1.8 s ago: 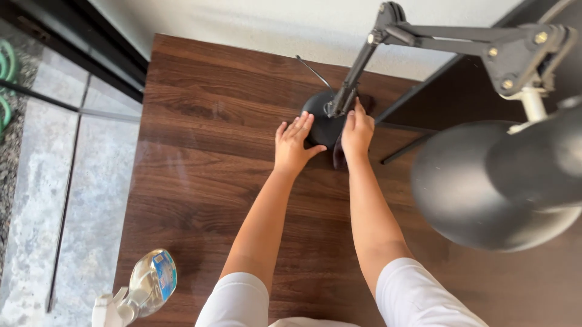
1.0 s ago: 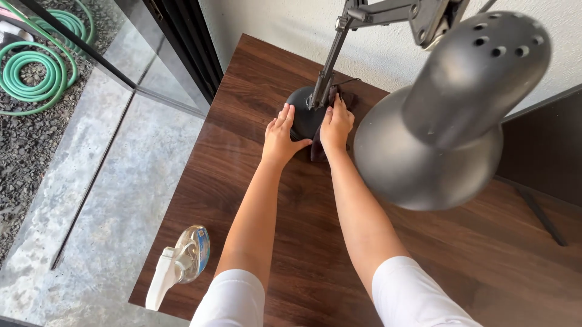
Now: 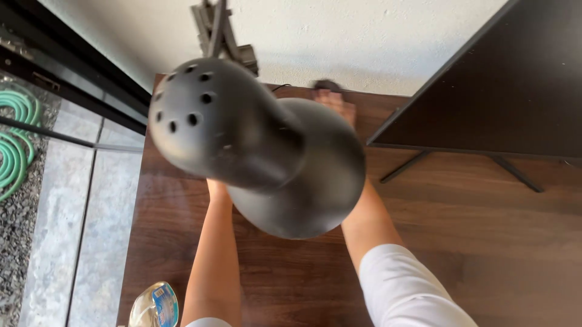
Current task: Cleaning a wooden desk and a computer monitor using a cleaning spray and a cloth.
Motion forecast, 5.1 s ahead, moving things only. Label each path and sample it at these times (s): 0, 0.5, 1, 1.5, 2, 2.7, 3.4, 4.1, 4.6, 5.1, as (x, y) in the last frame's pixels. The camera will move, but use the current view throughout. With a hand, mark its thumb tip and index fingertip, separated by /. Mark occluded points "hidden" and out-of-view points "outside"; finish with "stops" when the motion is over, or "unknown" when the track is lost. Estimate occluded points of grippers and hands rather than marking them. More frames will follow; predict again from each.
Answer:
dark brown cloth: (327, 89) (299, 107) (265, 129) (266, 163) (305, 263) (422, 224) (465, 34) (316, 194) (324, 117) (375, 234)
clear spray bottle with white trigger: (152, 309) (152, 309) (152, 309) (152, 309) (152, 309) (152, 309) (152, 309) (152, 309) (152, 309) (197, 260)
left hand: (229, 165)/(229, 152) (239, 157)/(224, 132) (252, 155)/(219, 127) (250, 159)/(223, 125) (272, 274)/(261, 255) (318, 230)/(319, 218) (343, 96)/(381, 83) (249, 253)/(233, 260) (145, 317)/outside (202, 245)/(185, 235)
right hand: (341, 107)/(351, 93) (309, 174)/(314, 155) (249, 148)/(244, 134) (265, 183)/(256, 171) (294, 291)/(291, 269) (416, 228)/(410, 223) (441, 61)/(429, 47) (314, 198)/(300, 181) (307, 140)/(308, 119) (369, 262)/(360, 242)

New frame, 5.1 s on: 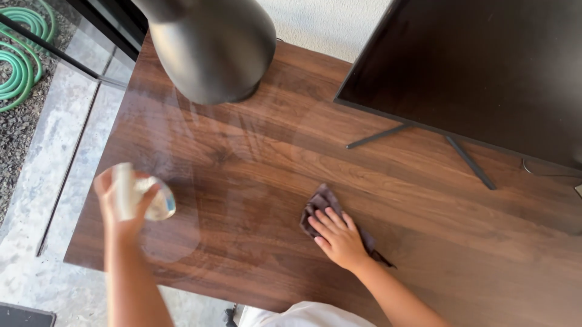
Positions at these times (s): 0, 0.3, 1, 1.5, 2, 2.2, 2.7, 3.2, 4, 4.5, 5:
dark brown cloth: (327, 213) (338, 214) (338, 213) (297, 193) (373, 123) (306, 124) (358, 59) (258, 172) (434, 160) (443, 153) (441, 152)
clear spray bottle with white trigger: (145, 196) (233, 182) (247, 166) (245, 174) (222, 181) (218, 177) (209, 178) (205, 180) (285, 226) (289, 227) (286, 223)
left hand: (157, 188)/(142, 175) (254, 173)/(249, 156) (284, 160)/(277, 153) (264, 171)/(263, 159) (237, 175)/(231, 162) (233, 173)/(228, 161) (219, 175)/(215, 164) (216, 177)/(208, 163) (290, 227)/(288, 213) (295, 226)/(291, 214) (289, 224)/(284, 210)
right hand: (316, 238)/(311, 218) (325, 237)/(324, 217) (326, 237)/(324, 218) (288, 217)/(279, 197) (331, 89)/(341, 77) (271, 123)/(270, 109) (325, 72)/(331, 56) (252, 201)/(248, 182) (407, 128)/(409, 121) (432, 143)/(434, 132) (445, 119)/(458, 111)

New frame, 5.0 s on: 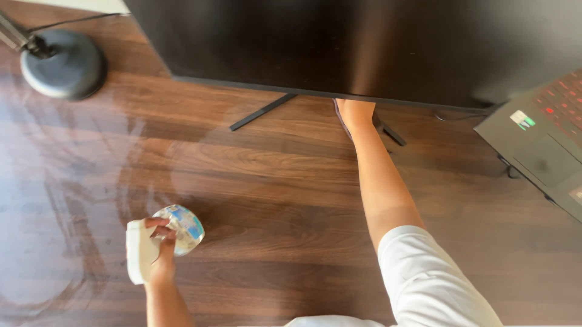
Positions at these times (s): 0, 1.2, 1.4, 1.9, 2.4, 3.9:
dark brown cloth: (344, 120) (363, 252) (389, 263) (383, 275) (369, 167) (193, 136)
clear spray bottle with white trigger: (169, 234) (224, 272) (231, 268) (219, 269) (214, 290) (190, 310)
left hand: (173, 234)/(159, 221) (248, 256)/(242, 244) (255, 251)/(247, 244) (250, 249)/(237, 244) (227, 283)/(217, 269) (208, 303)/(200, 290)
right hand: (339, 82)/(352, 70) (340, 271)/(350, 249) (371, 267)/(390, 249) (364, 275)/(383, 258) (341, 182)/(350, 164) (176, 158)/(178, 130)

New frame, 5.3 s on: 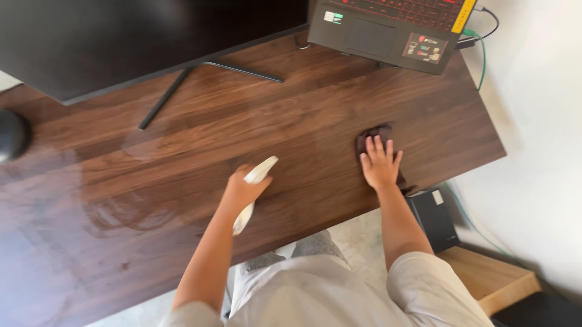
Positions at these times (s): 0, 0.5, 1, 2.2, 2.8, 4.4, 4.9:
dark brown cloth: (375, 145) (383, 153) (311, 149) (274, 54) (288, 62) (352, 88) (373, 114)
clear spray bottle with white trigger: (250, 193) (279, 165) (277, 152) (235, 164) (239, 165) (247, 169) (220, 198)
left hand: (267, 180)/(261, 171) (307, 144)/(295, 146) (289, 145)/(281, 141) (246, 166)/(240, 160) (245, 169)/(241, 162) (249, 173)/(245, 168) unknown
right hand: (358, 157)/(364, 139) (373, 170)/(374, 151) (315, 163)/(304, 153) (216, 37)/(221, 29) (284, 74)/(282, 61) (338, 103)/(339, 86) (363, 122)/(365, 108)

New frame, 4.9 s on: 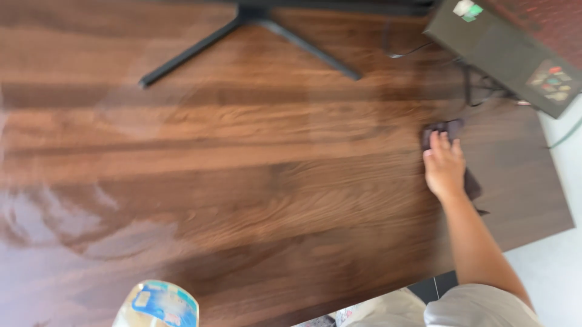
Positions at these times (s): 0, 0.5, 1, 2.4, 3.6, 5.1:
dark brown cloth: (446, 145) (431, 146) (450, 110) (569, 108) outside (552, 191)
clear spray bottle with white trigger: (222, 238) (155, 292) (326, 239) (531, 198) (445, 216) (453, 227)
right hand: (427, 152)/(434, 135) (409, 158)/(418, 138) (424, 120)/(431, 101) (548, 108)/(564, 96) outside (516, 216)/(520, 193)

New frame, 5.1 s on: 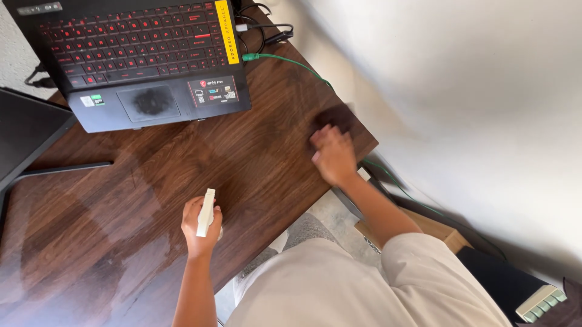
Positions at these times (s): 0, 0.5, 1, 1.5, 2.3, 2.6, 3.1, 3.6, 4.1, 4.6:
dark brown cloth: (333, 125) (313, 86) (277, 181) (311, 106) (266, 127) (240, 208) (317, 148) (308, 128) (257, 140) (236, 200)
clear spray bottle with white trigger: (207, 218) (207, 222) (194, 241) (195, 247) (204, 245) (231, 261) (244, 234) (231, 265) (211, 280) (200, 295)
left hand: (215, 208)/(211, 201) (217, 214)/(212, 207) (200, 232)/(199, 223) (199, 239)/(197, 229) (206, 239)/(201, 230) (231, 240)/(225, 234) (257, 200)/(246, 206) (238, 232)/(231, 238) (207, 261)/(202, 264) (188, 276)/(184, 278)
right hand: (312, 162)/(311, 140) (298, 108)/(300, 88) (268, 217)/(264, 195) (298, 116)/(307, 97) (259, 136)/(256, 121) (259, 225)/(241, 216) (317, 168)/(308, 154) (296, 139)/(294, 121) (257, 156)/(249, 138) (253, 214)/(237, 201)

